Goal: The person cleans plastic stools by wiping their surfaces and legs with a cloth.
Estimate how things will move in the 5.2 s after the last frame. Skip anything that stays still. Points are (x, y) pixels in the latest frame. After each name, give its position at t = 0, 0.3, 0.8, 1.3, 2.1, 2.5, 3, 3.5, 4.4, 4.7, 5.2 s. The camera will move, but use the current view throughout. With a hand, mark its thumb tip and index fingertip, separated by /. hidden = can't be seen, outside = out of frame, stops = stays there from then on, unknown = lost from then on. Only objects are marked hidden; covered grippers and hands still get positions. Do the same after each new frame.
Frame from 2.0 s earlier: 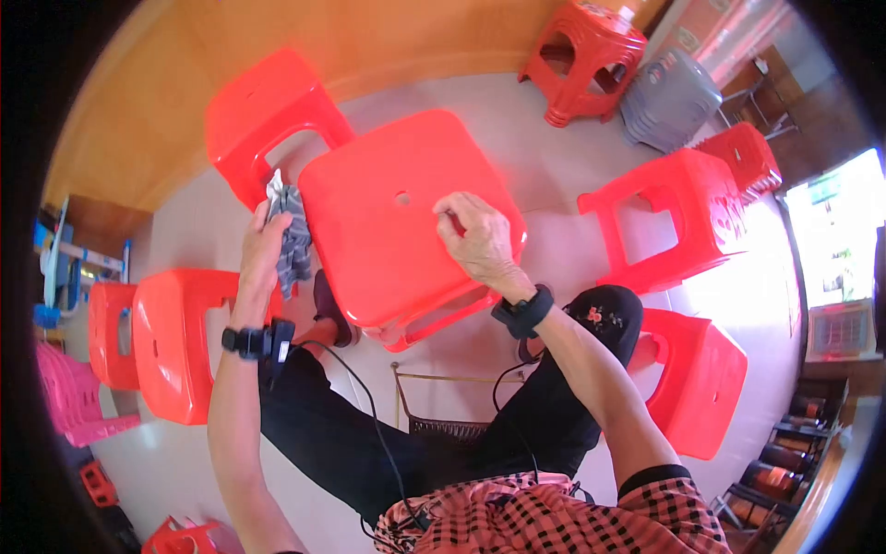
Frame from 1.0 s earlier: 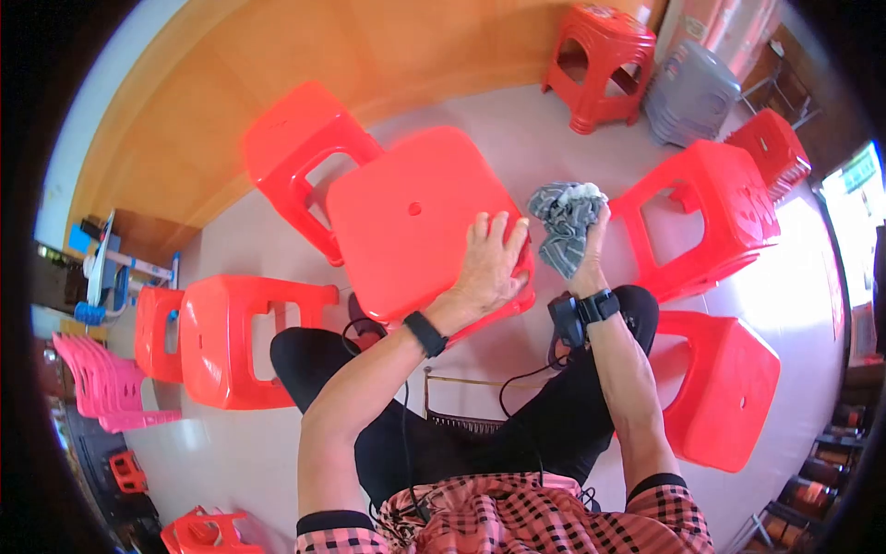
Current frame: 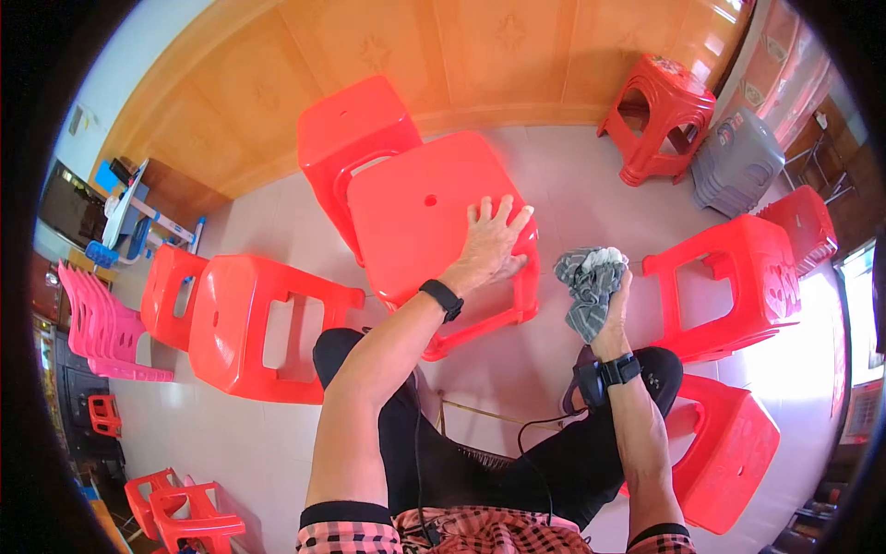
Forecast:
grey striped cloth: (590, 287) (591, 288) (587, 289) (584, 292) (577, 289) (578, 290) (582, 290) (572, 290) (597, 258) (613, 259) (614, 262)
red plastic stool with sticker: (443, 235) (422, 226) (403, 231) (386, 227) (395, 227) (393, 218) (354, 236) (347, 226) (411, 223) stops
left hand: (522, 258)/(526, 208) (492, 235)/(490, 185) (447, 236)/(449, 189) (404, 243)/(410, 197) (417, 241)/(421, 192) (400, 240)/(404, 192) (333, 249)/(321, 213) (325, 256)/(308, 226) (739, 386)/(735, 361) (725, 410)/(726, 384) (728, 404)/(745, 371)
right hand: (626, 259)/(603, 254) (625, 260)/(604, 254) (624, 261)/(602, 259) (617, 264)/(594, 260) (611, 263)/(586, 263) (611, 268)/(594, 273) (609, 270)/(592, 273) (596, 269)/(582, 275) (624, 257)/(608, 254) (642, 258)/(625, 252) (643, 255)/(628, 250)

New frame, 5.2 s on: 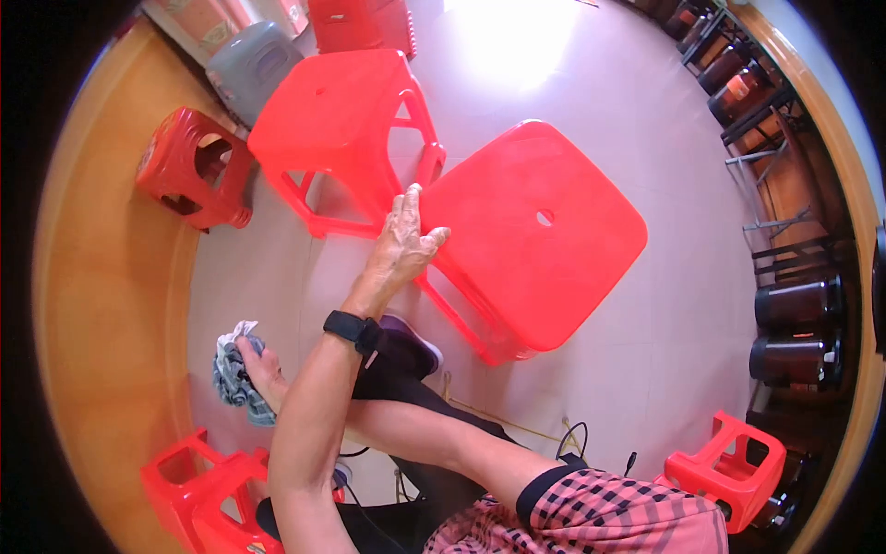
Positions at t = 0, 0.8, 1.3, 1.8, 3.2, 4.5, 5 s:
grey striped cloth: (238, 374) (276, 284) (564, 154) (557, 181) (216, 299) (161, 416) (210, 376)
red plastic stool: (529, 241) (529, 241) (504, 244) (490, 266) (298, 360) (218, 446) (260, 412)
left hand: (445, 227)/(411, 181) (157, 431)/(152, 381) (398, 271)/(399, 272) (421, 283)/(432, 272) (230, 440)/(239, 407) (184, 517)/(182, 498) (205, 470)/(212, 460)
right hand: (230, 342)/(235, 341) (279, 241)/(281, 238) (562, 118)/(583, 121) (548, 155)/(544, 162) (178, 310)/(212, 224) (139, 424)/(137, 364) (187, 377)/(199, 335)

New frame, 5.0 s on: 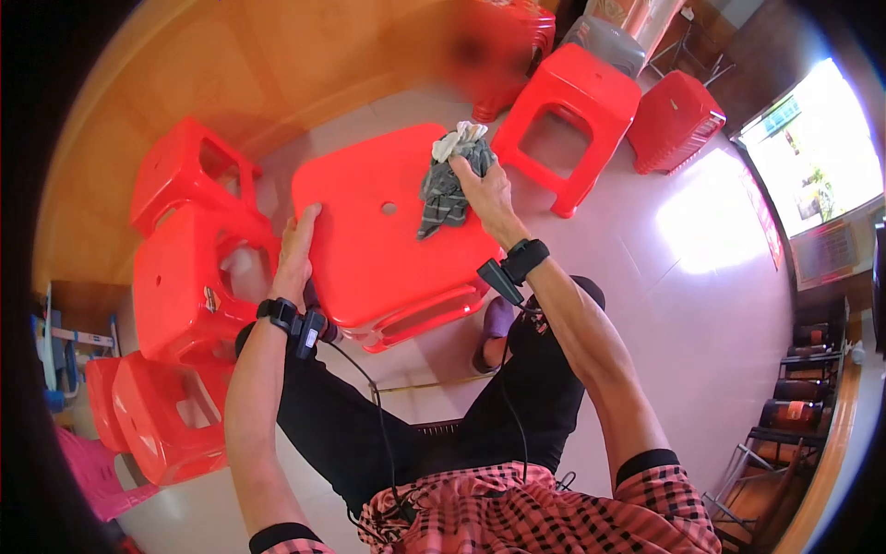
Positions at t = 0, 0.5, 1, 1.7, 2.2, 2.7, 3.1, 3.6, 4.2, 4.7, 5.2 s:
grey striped cloth: (451, 176) (440, 169) (333, 248) (417, 156) (422, 234) (414, 174) (304, 236) (431, 156) (325, 283) (465, 231) (337, 266)
red plastic stool: (397, 233) (391, 229) (389, 232) (376, 224) (383, 233) (368, 226) (375, 225) (374, 227) (383, 231) (382, 237) (394, 230)
left hand: (313, 200)/(313, 203) (327, 239)/(302, 234) (320, 242)/(304, 233) (320, 245)/(300, 234) (319, 241)/(301, 236) (325, 245)/(303, 235) (324, 243)/(304, 233) (323, 243)/(304, 235) (263, 256)/(275, 253) (323, 234)/(298, 226) (326, 244)/(311, 226)
right hand: (452, 155)/(474, 151) (431, 124)/(449, 99) (339, 256)/(323, 216) (401, 132)/(400, 105) (434, 242)/(424, 205) (397, 138)/(409, 112) (295, 224)/(274, 198) (429, 123)/(451, 99) (320, 274)/(291, 249) (469, 240)/(463, 201) (335, 276)/(328, 236)

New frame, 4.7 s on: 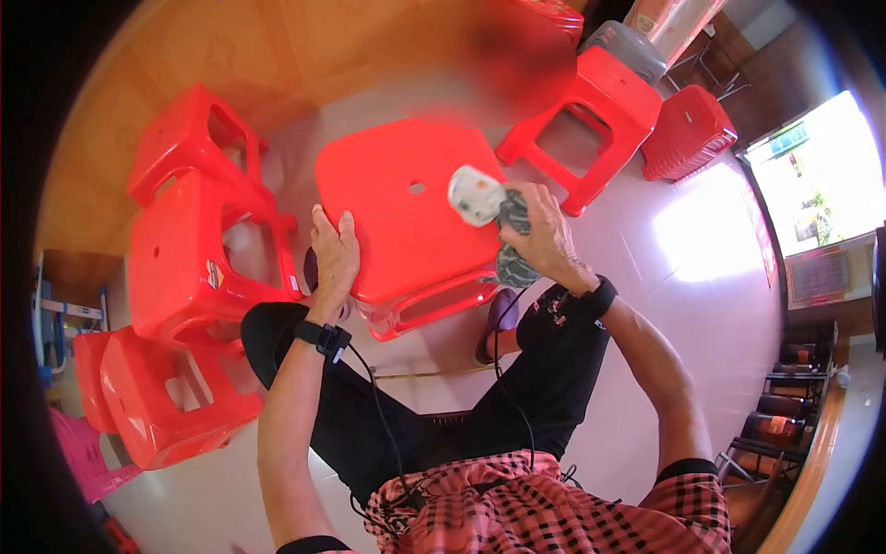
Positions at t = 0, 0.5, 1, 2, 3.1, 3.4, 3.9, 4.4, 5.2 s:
grey striped cloth: (498, 222) (362, 246) (447, 238) (337, 246) (519, 262) (503, 270) (514, 222) (515, 238) (480, 295)
red plastic stool: (413, 219) (421, 213) (415, 218) (421, 212) (449, 219) (452, 216) (441, 208) (441, 202) (442, 194)
left hand: (345, 211)/(317, 201) (344, 221)/(328, 201) (331, 214)/(317, 204) (358, 293)/(352, 281) (416, 240)/(425, 199) (414, 230)/(425, 190) (400, 217)/(414, 177) stops
right hand: (501, 231)/(500, 191) (359, 256)/(356, 214) (464, 240)/(457, 198) (341, 251)/(313, 215) (530, 251)/(549, 245) (522, 245)/(528, 256) (524, 199)/(534, 203) (521, 229)/(530, 234) (487, 278)/(494, 292)

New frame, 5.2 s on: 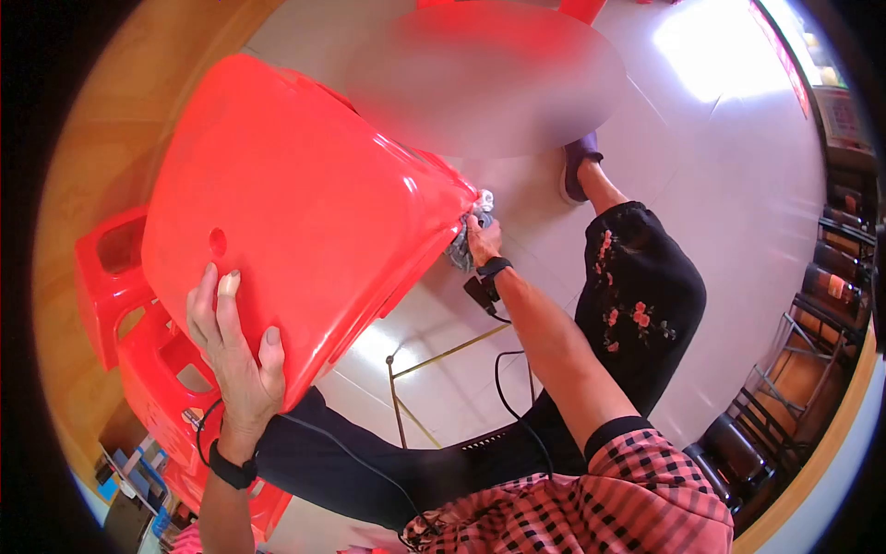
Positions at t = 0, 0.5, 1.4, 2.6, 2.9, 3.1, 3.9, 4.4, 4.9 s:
grey striped cloth: (469, 233) (446, 265) (353, 363) (410, 299) (431, 266) (405, 293) (443, 273) (368, 351) (485, 255)
red plastic stool: (298, 229) (277, 267) hidden (271, 273) (273, 269) (275, 267) (272, 272) (264, 268) (269, 294)
right hand: (470, 210)/(487, 218) (456, 222)/(446, 228) (370, 368)/(349, 364) (391, 287)/(398, 272) (426, 249)/(447, 239) (397, 281)/(424, 265) (434, 261)/(448, 269) (373, 320)/(351, 327) (500, 223)/(479, 213)

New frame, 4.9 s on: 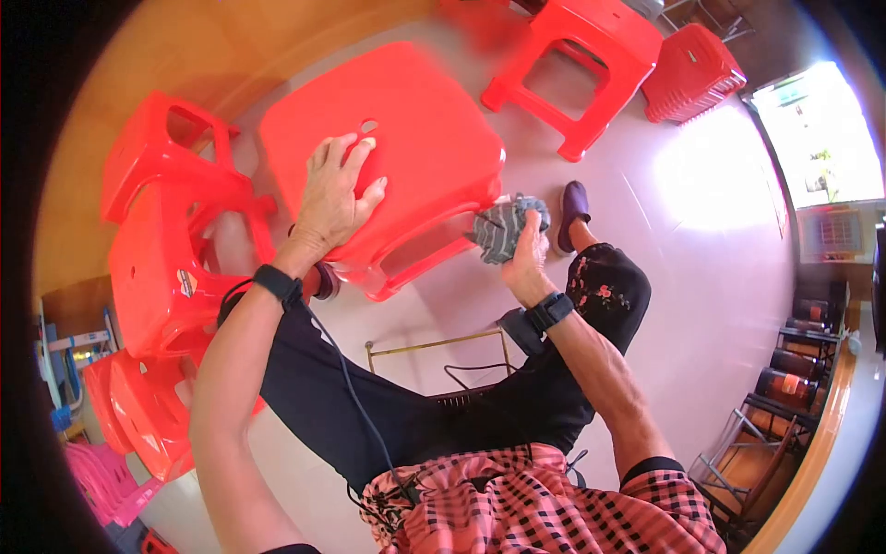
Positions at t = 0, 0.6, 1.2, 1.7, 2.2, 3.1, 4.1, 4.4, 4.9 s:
grey striped cloth: (507, 229) (410, 263) (432, 247) (541, 133) (564, 157) (510, 187) (523, 162) (519, 188) (554, 141)
red plastic stool: (383, 169) (387, 157) (390, 160) (441, 116) (462, 129) (441, 131) (452, 122) (457, 125) (463, 134)
left hand: (375, 178)/(369, 137) (378, 176)/(371, 136) (313, 99)/(299, 76) (352, 111)/(330, 87) (418, 133)/(413, 95) (416, 119)/(408, 96) (418, 130)/(412, 95) (422, 131)/(416, 95) (428, 131)/(421, 94)
right hand: (525, 205)/(510, 202) (392, 267)/(413, 237) (432, 238)/(442, 220) (540, 118)/(554, 125) (560, 142)/(567, 135) (474, 184)/(520, 171) (508, 177)/(540, 145) (511, 197)/(539, 183) (561, 129)/(567, 120)

